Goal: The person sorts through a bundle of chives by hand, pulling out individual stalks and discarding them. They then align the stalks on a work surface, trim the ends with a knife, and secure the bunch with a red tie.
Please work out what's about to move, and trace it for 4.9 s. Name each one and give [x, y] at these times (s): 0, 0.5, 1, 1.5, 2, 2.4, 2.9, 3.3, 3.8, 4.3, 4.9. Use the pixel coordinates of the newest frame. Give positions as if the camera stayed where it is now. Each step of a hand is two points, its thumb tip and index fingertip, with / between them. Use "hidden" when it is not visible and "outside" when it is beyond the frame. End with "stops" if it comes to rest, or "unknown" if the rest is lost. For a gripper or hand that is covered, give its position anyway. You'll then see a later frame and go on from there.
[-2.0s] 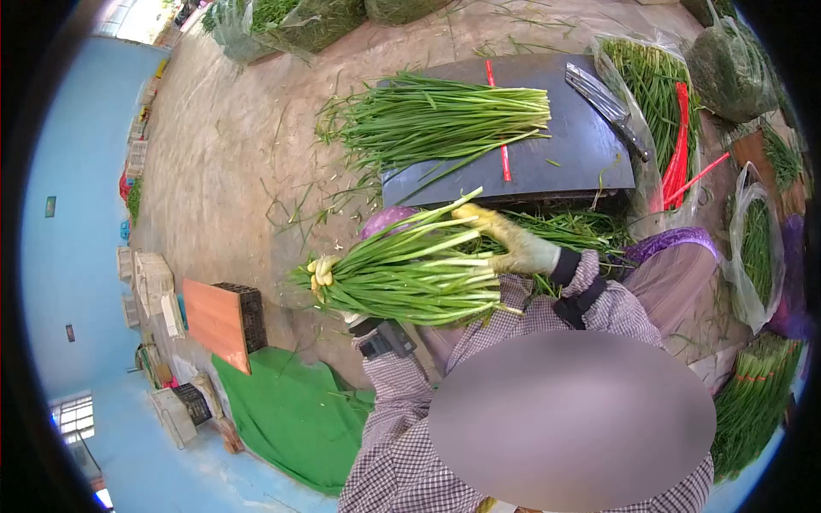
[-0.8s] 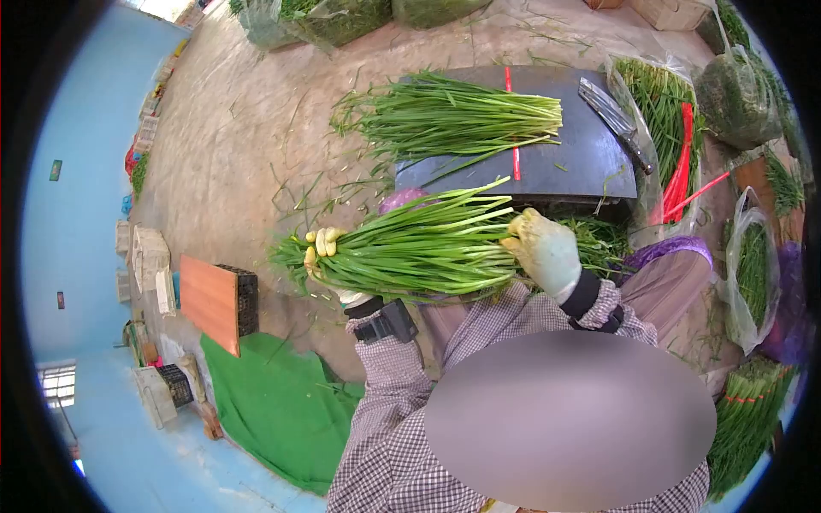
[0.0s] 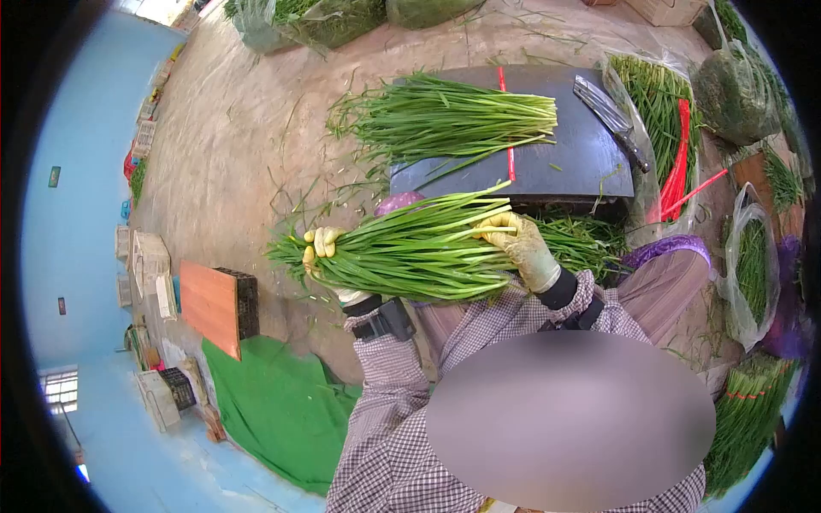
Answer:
bunch of green chives: [402, 254] [400, 255] [408, 247] [405, 249] [403, 241] [404, 243] [405, 241] [405, 242] [406, 237] stops
left hand: [310, 247]/[308, 240] [310, 247]/[309, 241] [322, 250]/[321, 245] [317, 251]/[318, 245] [315, 249]/[316, 242] [316, 254]/[318, 247] [317, 246]/[316, 240] [315, 251]/[318, 249] [316, 251]/[321, 248] [317, 245]/[324, 247] [314, 250]/[317, 244]
right hand: [483, 236]/[474, 231] [482, 238]/[475, 243] [545, 251]/[532, 232] [491, 224]/[475, 224] [466, 244]/[473, 227] [507, 227]/[509, 224] [487, 256]/[499, 243] [565, 255]/[574, 248] [518, 249]/[517, 246] [469, 260]/[483, 247] [548, 250]/[543, 260]

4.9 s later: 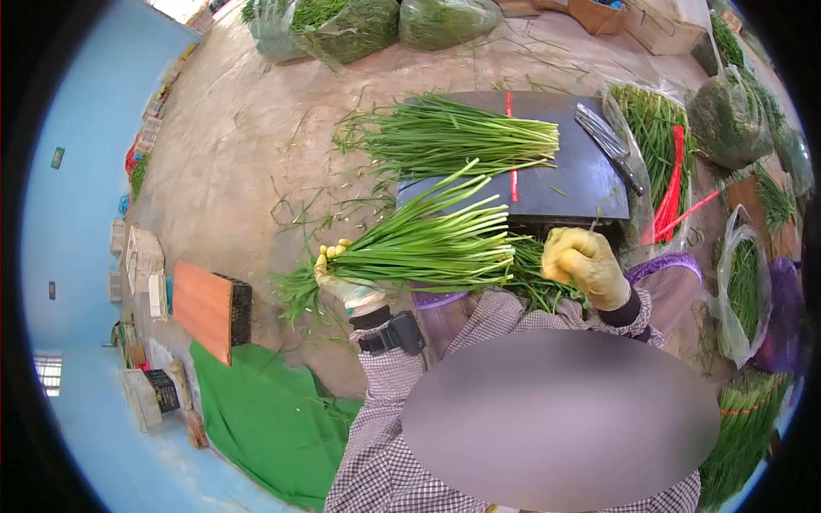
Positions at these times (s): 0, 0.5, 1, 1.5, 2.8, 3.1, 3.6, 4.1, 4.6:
left hand: [321, 256]/[325, 250] [322, 254]/[327, 249] [328, 250]/[337, 251] [323, 250]/[328, 249] [332, 263]/[347, 253] [336, 255]/[353, 247] [332, 259]/[347, 251] [336, 257]/[349, 248] [342, 255]/[353, 248]
right hand: [554, 259]/[549, 268] [509, 230]/[513, 226] [502, 233]/[505, 224] [509, 215]/[513, 214] [515, 240]/[510, 240] [489, 262]/[472, 252] [571, 218]/[555, 231] [494, 240]/[487, 229] [532, 234]/[514, 228]

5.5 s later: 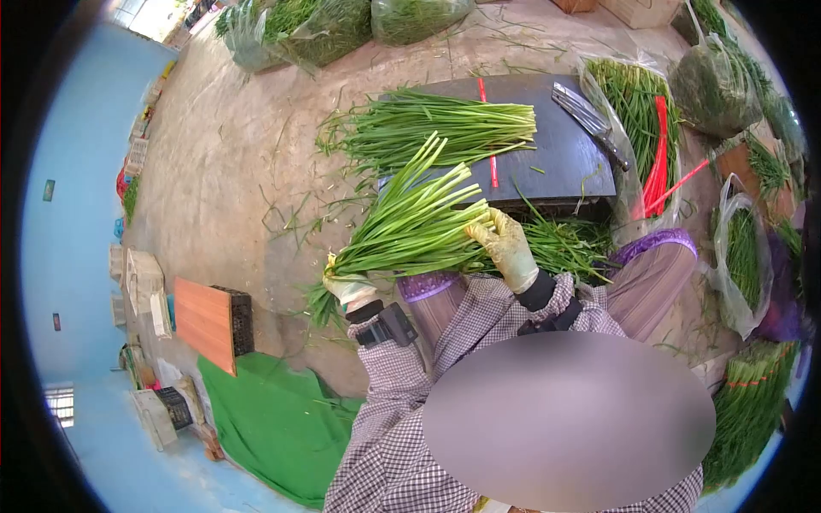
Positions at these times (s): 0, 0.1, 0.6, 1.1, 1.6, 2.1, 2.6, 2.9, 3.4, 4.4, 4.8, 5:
left hand: [327, 258]/[337, 252] [327, 257]/[338, 252] [323, 257]/[336, 251] [323, 259]/[334, 251] [321, 250]/[331, 245] [320, 253]/[332, 247] [319, 252]/[327, 243] [321, 254]/[330, 244] [318, 248]/[321, 245] [321, 250]/[329, 241] [321, 252]/[331, 242] [315, 252]/[320, 244]
right hand: [470, 228]/[468, 218] [476, 227]/[471, 221] [479, 219]/[478, 217] [559, 201]/[557, 206] [457, 199]/[450, 201] [496, 181]/[490, 184] [449, 211]/[442, 203] [474, 182]/[466, 178] [521, 211]/[527, 205] [523, 213]/[518, 214] [451, 211]/[455, 202] [447, 211]/[452, 205]

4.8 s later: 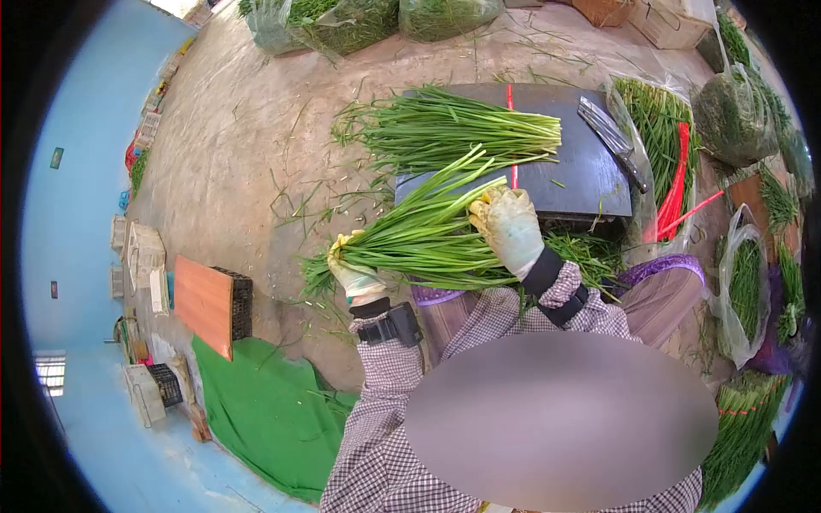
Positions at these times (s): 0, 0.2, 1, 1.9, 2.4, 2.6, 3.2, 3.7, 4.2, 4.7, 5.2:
bunch of green chives: [413, 239] [408, 237] [418, 236] [413, 223] [416, 219] [416, 219] [414, 222] [415, 219] [416, 221] [400, 225] [389, 235]
left hand: [333, 245]/[344, 237] [327, 246]/[333, 238] [337, 237]/[348, 235] [336, 250]/[350, 243] [338, 247]/[351, 239] [336, 251]/[346, 244] [338, 254]/[347, 245] [342, 257]/[347, 248] [341, 256]/[347, 245] [341, 255]/[348, 244] [341, 265]/[349, 255]
right hand: [473, 218]/[478, 209] [468, 217]/[474, 212] [500, 217]/[484, 220] [520, 229]/[510, 238] [500, 258]/[484, 263] [546, 246]/[534, 257] [559, 242]/[558, 241] [500, 272]/[498, 267] [471, 298]/[479, 276] [542, 278]/[551, 261] [509, 254]/[500, 245]

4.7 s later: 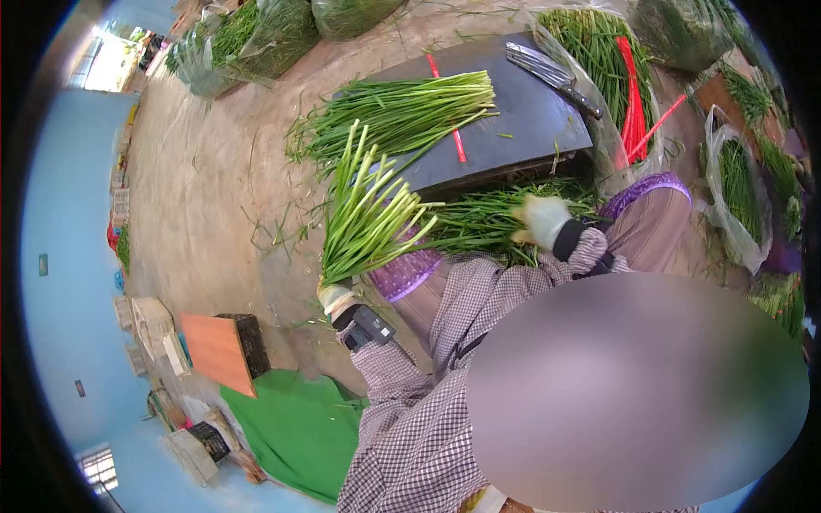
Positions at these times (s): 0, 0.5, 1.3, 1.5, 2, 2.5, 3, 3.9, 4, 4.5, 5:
bunch of green chives: [364, 224] [357, 237] [364, 249] [362, 250] [361, 253] [345, 261] [332, 281] [335, 274] [336, 274] [325, 321] [321, 318]
left hand: [317, 270]/[321, 257] [320, 279]/[326, 268] [295, 270]/[296, 268] [286, 269]/[287, 264] [281, 266]/[281, 259] [264, 273]/[263, 269] [248, 289]/[253, 292] [227, 295]/[234, 297] [227, 295]/[235, 299] [200, 355]/[217, 360] [203, 351]/[220, 356]
right hand: [512, 237]/[518, 217] [474, 222]/[463, 215] [458, 201]/[450, 205] [416, 227]/[405, 218] [450, 216]/[443, 194] [477, 177]/[471, 175] [485, 231]/[490, 227] [481, 260]/[480, 202] [474, 261]/[465, 200] [466, 256]/[449, 224] [451, 238]/[447, 229]

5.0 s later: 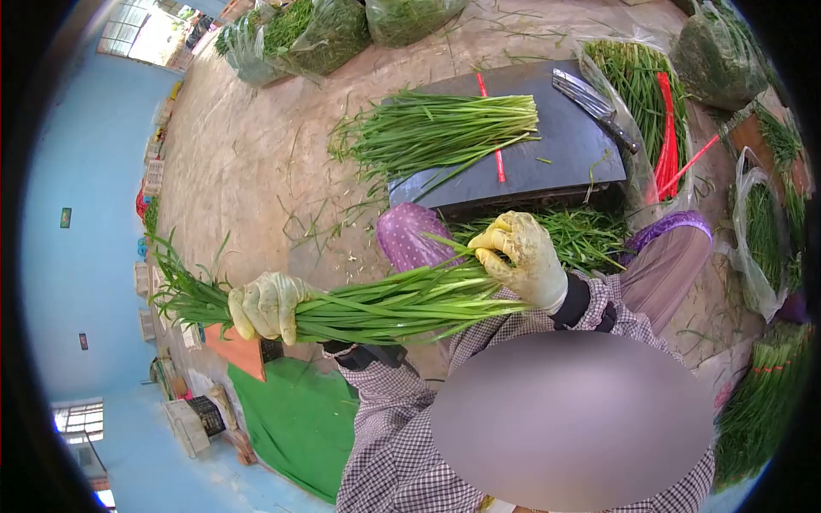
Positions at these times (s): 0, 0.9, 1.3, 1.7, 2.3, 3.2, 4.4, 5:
bunch of green chives: [353, 310] [344, 306] [344, 300] [342, 297] [352, 294] [351, 298] [361, 275] [358, 269]
left hand: [233, 324]/[248, 332] [236, 323]/[247, 331] [240, 310]/[250, 316] [250, 306]/[259, 312] [260, 302]/[268, 301] [248, 301]/[259, 310] [257, 272]/[266, 280] [261, 269]/[270, 274]
right hand: [484, 252]/[482, 243] [613, 204]/[609, 206] [480, 269]/[468, 257] [503, 241]/[507, 233] [451, 271]/[448, 257] [555, 253]/[555, 250] [496, 272]/[491, 260] [462, 266]/[453, 240]

